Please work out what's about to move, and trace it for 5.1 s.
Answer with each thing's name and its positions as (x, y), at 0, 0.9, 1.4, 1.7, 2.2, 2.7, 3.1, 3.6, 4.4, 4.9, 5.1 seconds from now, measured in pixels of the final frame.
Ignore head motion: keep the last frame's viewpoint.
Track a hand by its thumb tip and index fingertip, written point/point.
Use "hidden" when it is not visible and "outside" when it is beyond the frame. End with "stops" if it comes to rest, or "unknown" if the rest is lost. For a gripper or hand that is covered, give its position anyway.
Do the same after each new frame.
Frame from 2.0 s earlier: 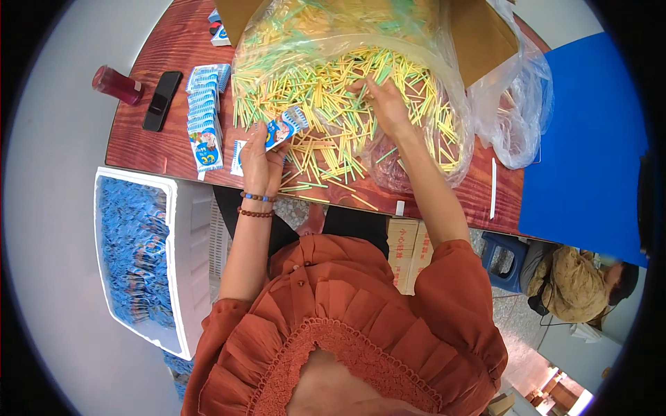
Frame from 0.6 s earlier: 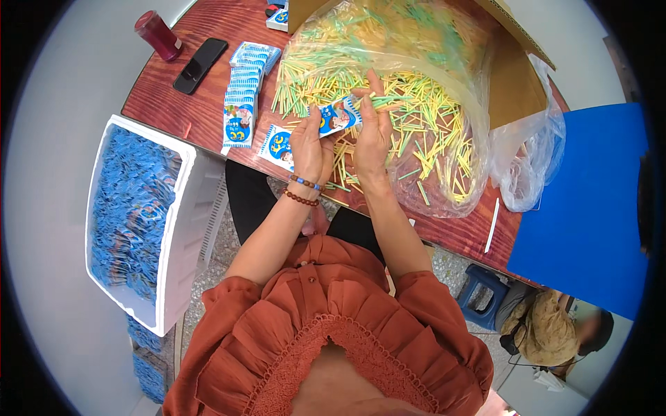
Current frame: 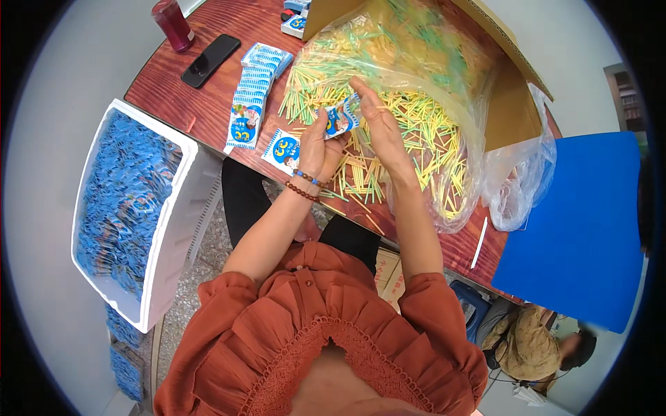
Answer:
blue and white candy packet: (339, 119) (301, 101) (270, 89) (245, 122) (247, 120) (241, 127) hidden hidden hidden hidden hidden
stack of blue and white candy packets: (251, 102) (251, 102) (251, 102) (251, 102) (254, 93) (245, 109) (237, 124) (253, 110) (257, 100) (129, 195) (119, 233)
left hand: (319, 108)/(333, 108) (282, 99)/(298, 86) (246, 103)/(260, 90) (226, 150)/(211, 140) (264, 128)/(222, 110) (266, 127)/(211, 118) (268, 132)/(212, 123) (261, 120)/(223, 102) (276, 125)/(225, 97) (148, 212)/(124, 207) (133, 247)/(118, 244)
right hand: (364, 99)/(356, 80) (317, 101)/(314, 94) (290, 90)/(285, 90) (256, 110)/(257, 116) (268, 57)/(282, 54) (252, 83)/(257, 80) (245, 109)/(241, 104) (245, 125)/(249, 99) (259, 109)/(262, 89) (132, 192)/(134, 170) (119, 237)/(120, 215)

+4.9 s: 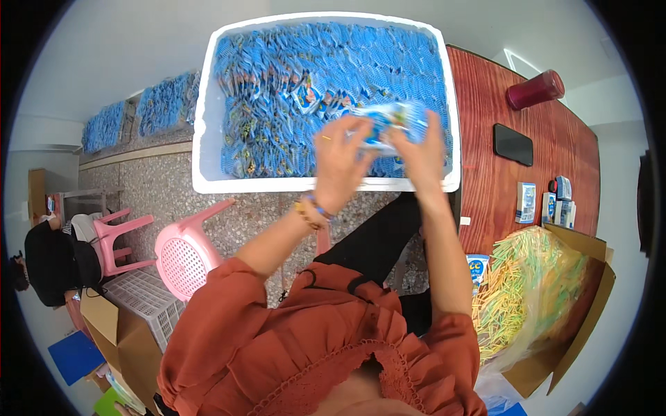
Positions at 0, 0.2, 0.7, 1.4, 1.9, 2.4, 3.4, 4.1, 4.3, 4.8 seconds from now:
stack of blue and white candy packets: (387, 125) (303, 100) (291, 97) (297, 103) (302, 97) hidden hidden hidden hidden hidden
left hand: (374, 156)/(372, 125) (296, 127)/(288, 103) (292, 112)/(288, 100) (291, 105)/(278, 94) (288, 102)/(284, 94) (284, 102)/(280, 97) (282, 108)/(274, 99) (351, 109)/(346, 111) (412, 171)/(412, 168) (472, 248)/(478, 238)
right hand: (394, 130)/(411, 117) (299, 103)/(323, 91) (291, 101)/(306, 76) (309, 115)/(304, 102) (309, 115)/(300, 106) (316, 117)/(311, 110) (389, 225)/(386, 216) (476, 277)/(480, 283) (471, 278)/(474, 283) (474, 276)/(478, 275)

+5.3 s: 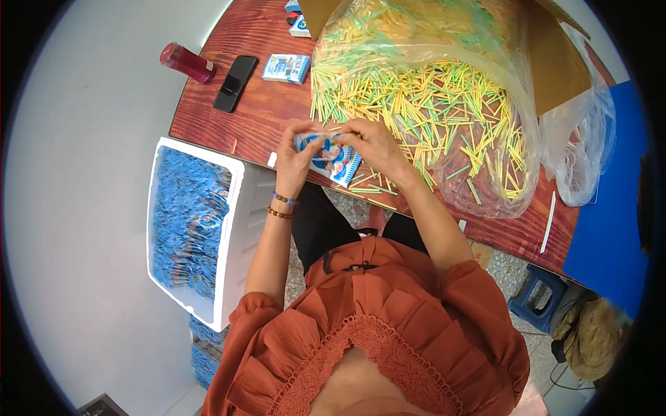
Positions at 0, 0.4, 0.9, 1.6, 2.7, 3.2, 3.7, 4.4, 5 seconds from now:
blue and white candy packet: (322, 147) (339, 150) (345, 156) (347, 154) (343, 150) (357, 127) (427, 92) (384, 84) (383, 97)
bunch of yellow and green candy sticks: hidden hidden hidden hidden (484, 99) (454, 106) (424, 128) (409, 112) (449, 86)
left hand: (311, 134)/(309, 130) (326, 143)/(328, 140) (325, 141)/(330, 145) (339, 136)/(350, 145) (331, 141)/(341, 149) (339, 118)/(353, 120) (409, 79)/(416, 93) (367, 88)/(388, 89) (358, 90)/(372, 92)
right hand: (342, 135)/(345, 136) (352, 147)/(349, 145) (367, 148)/(360, 150) (371, 172)/(366, 157) (479, 100)/(481, 104) (455, 110)/(457, 118) (410, 117)/(406, 125) (415, 97)/(410, 93) (465, 71)/(460, 70)

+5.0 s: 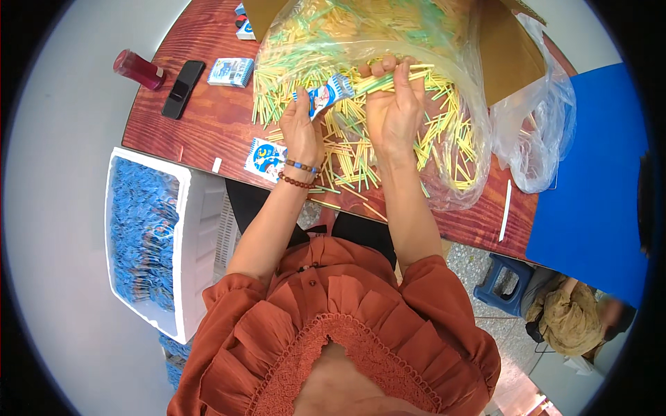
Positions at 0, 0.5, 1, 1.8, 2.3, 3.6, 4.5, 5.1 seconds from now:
blue and white candy packet: (325, 96) (326, 103) (331, 100) (335, 90) (301, 91) (227, 86) stops
blue and white candy packet: (268, 160) (268, 160) (268, 160) (268, 160) (268, 160) (272, 150) (295, 132) (303, 136)
bunch of yellow and green candy sticks: (389, 80) (375, 88) (367, 86) hidden hidden hidden hidden hidden
left hand: (299, 89)/(314, 91) (302, 91)/(315, 97) (305, 90)/(319, 94) (309, 93)/(325, 84) (295, 98)/(298, 88) (259, 144)/(246, 137) (274, 121)/(284, 124) (281, 125)/(294, 131)
right hand: (407, 64)/(401, 63) (382, 71)/(377, 66) (369, 79)/(354, 71) (344, 96)/(350, 77) (316, 85)/(313, 84) (287, 139)/(293, 138) (336, 119)/(328, 118) (341, 133)/(336, 125)

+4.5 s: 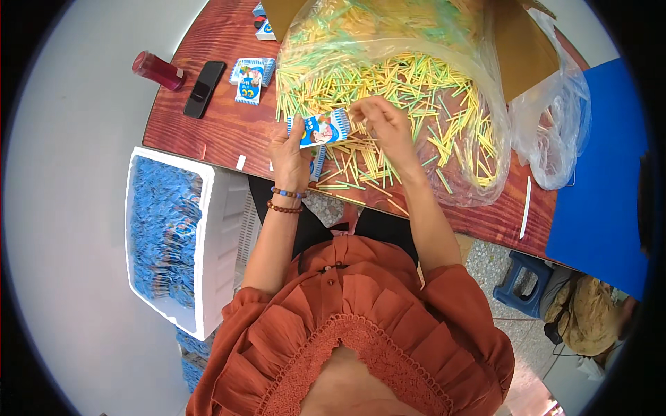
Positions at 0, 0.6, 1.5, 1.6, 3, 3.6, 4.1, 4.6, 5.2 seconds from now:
blue and white candy packet: (319, 129) (327, 132) (353, 167) (352, 167) (358, 166) (356, 168) (358, 167) (354, 163) (377, 84)
bunch of yellow and green candy sticks: hidden hidden hidden hidden (454, 136) (466, 120) (474, 116) (467, 105) (378, 126)
left hand: (298, 118)/(308, 121) (305, 122)/(318, 128) (332, 157)/(333, 162) (329, 157)/(332, 164) (339, 157)/(340, 159) (339, 158)/(332, 170) (342, 159)/(339, 163) (333, 154)/(335, 152) (350, 75)/(366, 77)
right hand: (360, 116)/(352, 115) (365, 130)/(359, 121) (472, 104)/(475, 111) (466, 107)/(472, 114) (455, 146)/(462, 147) (460, 117)/(475, 124) (468, 120)/(471, 122) (461, 102)/(456, 104) (371, 114)/(371, 120)

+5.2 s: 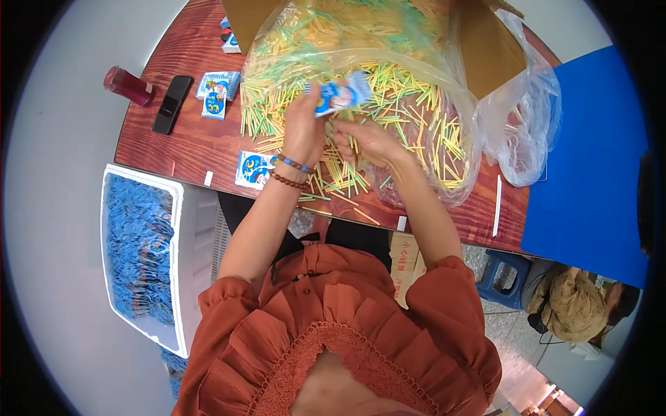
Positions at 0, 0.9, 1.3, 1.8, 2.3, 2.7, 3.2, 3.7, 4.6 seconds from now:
blue and white candy packet: (339, 96) (314, 115) (317, 122) (313, 115) (305, 107) (253, 111) (221, 103) (215, 106) (208, 108)
blue and white candy packet: (259, 171) (259, 171) (259, 171) (259, 171) (259, 171) (259, 171) (259, 171) (257, 172) (260, 156)
bunch of yellow and green candy sticks: (341, 137) (345, 98) hidden hidden hidden hidden hidden hidden hidden
left hand: (312, 88)/(328, 88) (288, 110)/(307, 109) (292, 114)/(309, 113) (290, 110)/(307, 106) (277, 108)/(295, 97) (253, 117)/(254, 109) (210, 128)/(203, 122) (221, 124)/(212, 118) (253, 148)/(255, 145)
right hand: (334, 125)/(334, 131) (350, 90)/(341, 94) (337, 87)/(320, 100) (325, 86)/(312, 75) (323, 116)/(322, 100) (264, 109)/(263, 104) (226, 93)/(233, 95) (277, 160)/(286, 150) (279, 151)/(282, 155)

